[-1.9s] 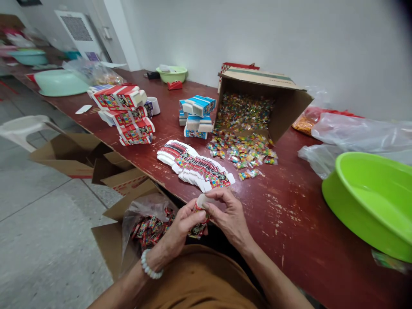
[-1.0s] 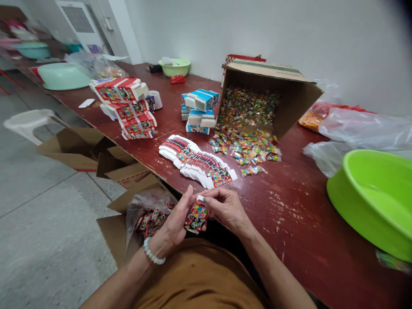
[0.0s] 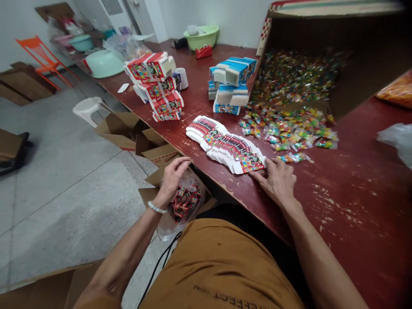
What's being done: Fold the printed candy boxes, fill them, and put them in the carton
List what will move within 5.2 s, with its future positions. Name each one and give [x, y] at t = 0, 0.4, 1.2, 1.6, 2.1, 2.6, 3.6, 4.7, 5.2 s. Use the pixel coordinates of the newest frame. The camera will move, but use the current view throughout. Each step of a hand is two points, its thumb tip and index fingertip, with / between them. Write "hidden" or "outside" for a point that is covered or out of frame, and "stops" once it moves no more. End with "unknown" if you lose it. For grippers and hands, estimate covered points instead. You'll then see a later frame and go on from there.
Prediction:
red printed candy box: [251, 163] [248, 163] [270, 203] [253, 202] [259, 201] [257, 183] [258, 191] [253, 193] [257, 196]
left hand: [188, 164]/[190, 160] [228, 168]/[229, 156] [251, 198]/[272, 210] [250, 201]/[259, 204] [252, 198]/[258, 207] [268, 198]/[260, 196] [253, 178]/[249, 172] [251, 169]/[262, 187] [254, 175]/[261, 183]
right hand: [252, 171]/[264, 160] [245, 165]/[257, 156] [272, 173]/[266, 167] [255, 177]/[248, 163] [264, 191]/[264, 157] [262, 171]/[258, 180] [261, 173]/[261, 177] unknown

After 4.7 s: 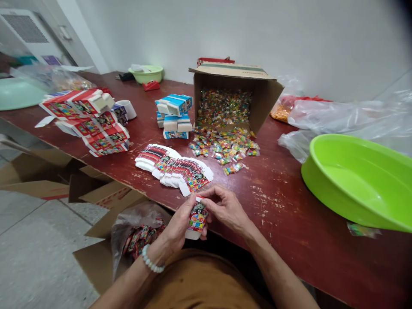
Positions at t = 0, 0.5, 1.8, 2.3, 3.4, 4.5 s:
red printed candy box: [198, 217] [200, 220] [205, 229] [180, 255] [198, 210] [189, 224]
small clear candy packet: [236, 167] [236, 167] [236, 167] [236, 167] [207, 197] hidden
left hand: [196, 193]/[211, 206] [200, 197]/[211, 202] [207, 218]/[210, 204] [178, 269]/[180, 259] [205, 219]/[206, 200] [190, 192]/[205, 195]

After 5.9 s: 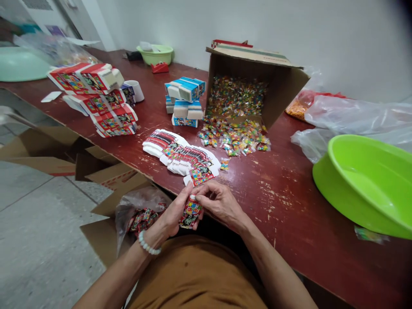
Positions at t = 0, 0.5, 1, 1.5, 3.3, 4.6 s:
red printed candy box: [191, 212] [170, 206] hidden hidden hidden hidden
red printed candy box: [202, 175] [202, 175] [202, 175] [203, 174] [202, 190] [202, 201]
left hand: [194, 183]/[206, 201] [176, 186]/[186, 181] [161, 191]/[159, 180] [200, 182]/[193, 166] [217, 199]/[215, 198] [203, 180]/[210, 192]
right hand: [196, 196]/[198, 201] [182, 204]/[180, 193] [217, 173]/[223, 164] [214, 170]/[218, 173] unknown

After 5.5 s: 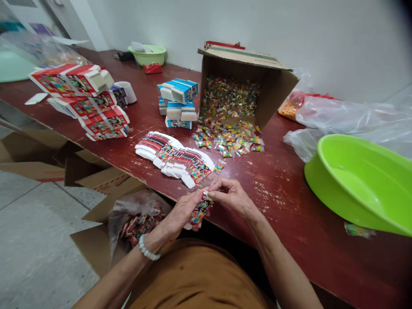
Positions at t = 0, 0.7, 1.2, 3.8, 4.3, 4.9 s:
red printed candy box: [200, 210] [201, 227] [168, 244] hidden hidden hidden
left hand: [204, 191]/[212, 192] [204, 215]/[208, 206] [169, 253]/[173, 244] [133, 196]/[137, 190] [199, 183]/[193, 173] [199, 185]/[192, 186]
right hand: [207, 195]/[211, 198] [216, 177]/[214, 173] [222, 168]/[223, 169] unknown

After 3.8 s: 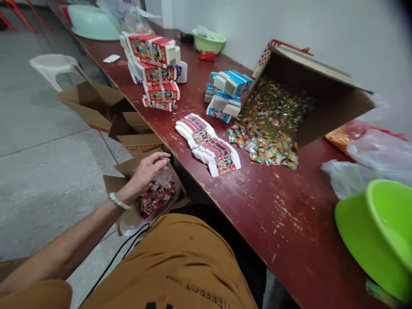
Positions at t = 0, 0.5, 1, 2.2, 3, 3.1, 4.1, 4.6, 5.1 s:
red printed candy box: [225, 163] [226, 165] [230, 165] [222, 177] [222, 190] [220, 191] [219, 188] [213, 196] [206, 204]
small clear candy packet: hidden hidden hidden hidden hidden hidden hidden [270, 153] [269, 173]
left hand: [171, 161]/[173, 158] [225, 173]/[222, 162] [228, 174]/[222, 173] [237, 183]/[235, 180] [230, 175]/[230, 173] [230, 176]/[228, 167] [229, 167]/[235, 181] unknown

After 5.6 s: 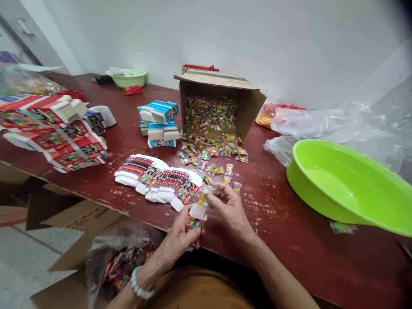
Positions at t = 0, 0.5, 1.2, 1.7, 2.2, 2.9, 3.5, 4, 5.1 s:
red printed candy box: [195, 224] [195, 230] [189, 236] [186, 235] [152, 238] hidden hidden hidden hidden
red printed candy box: [187, 192] [187, 192] [187, 192] [187, 192] [187, 192] [184, 192] [179, 236] [180, 241] [183, 216]
small clear candy packet: [204, 196] [199, 214] hidden hidden hidden hidden hidden hidden hidden
left hand: [202, 229]/[201, 209] [204, 229]/[202, 211] [191, 207]/[199, 203] [185, 202]/[202, 203] [155, 219]/[164, 205] [167, 201]/[170, 189] [187, 242]/[203, 234] [188, 263]/[203, 240] [196, 227]/[196, 219]
right hand: [210, 194]/[211, 186] [206, 207]/[203, 209] [196, 216]/[190, 216] [190, 213]/[190, 218] [186, 215]/[183, 206] [193, 188]/[201, 181] [189, 203]/[189, 205] [190, 205]/[189, 205] [192, 203]/[189, 210]

